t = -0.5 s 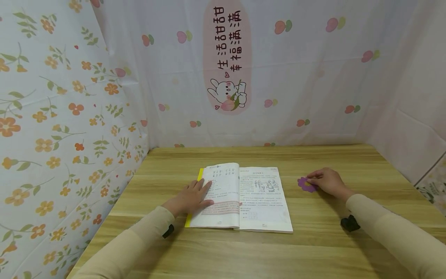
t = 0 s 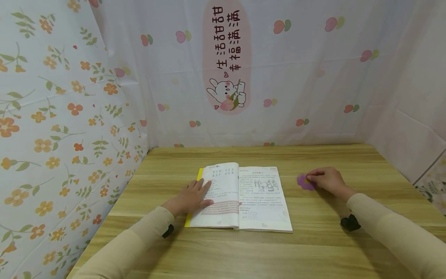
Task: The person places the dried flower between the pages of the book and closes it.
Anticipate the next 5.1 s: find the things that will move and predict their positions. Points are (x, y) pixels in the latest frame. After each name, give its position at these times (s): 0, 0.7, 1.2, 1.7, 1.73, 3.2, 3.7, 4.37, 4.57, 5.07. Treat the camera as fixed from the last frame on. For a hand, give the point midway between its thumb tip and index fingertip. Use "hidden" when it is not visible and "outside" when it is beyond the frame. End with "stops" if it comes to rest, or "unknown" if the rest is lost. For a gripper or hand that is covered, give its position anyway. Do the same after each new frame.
purple dried flower: (306, 182) (292, 169) (272, 172) (254, 187) (253, 187) (251, 193) stops
right hand: (310, 177) (299, 167) (276, 170) (257, 181) (257, 182) (266, 183) (278, 197) (283, 204) stops

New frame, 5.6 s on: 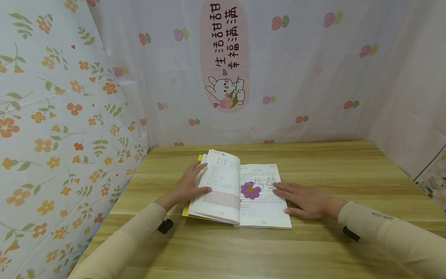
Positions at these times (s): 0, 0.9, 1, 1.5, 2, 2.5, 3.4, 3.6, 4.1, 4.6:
book with yellow cover: (240, 193) (250, 192) (252, 191) (259, 193) stops
left hand: (212, 176) (237, 168) (243, 169) (267, 178) (274, 181) (260, 195) (255, 204) (253, 205) unknown

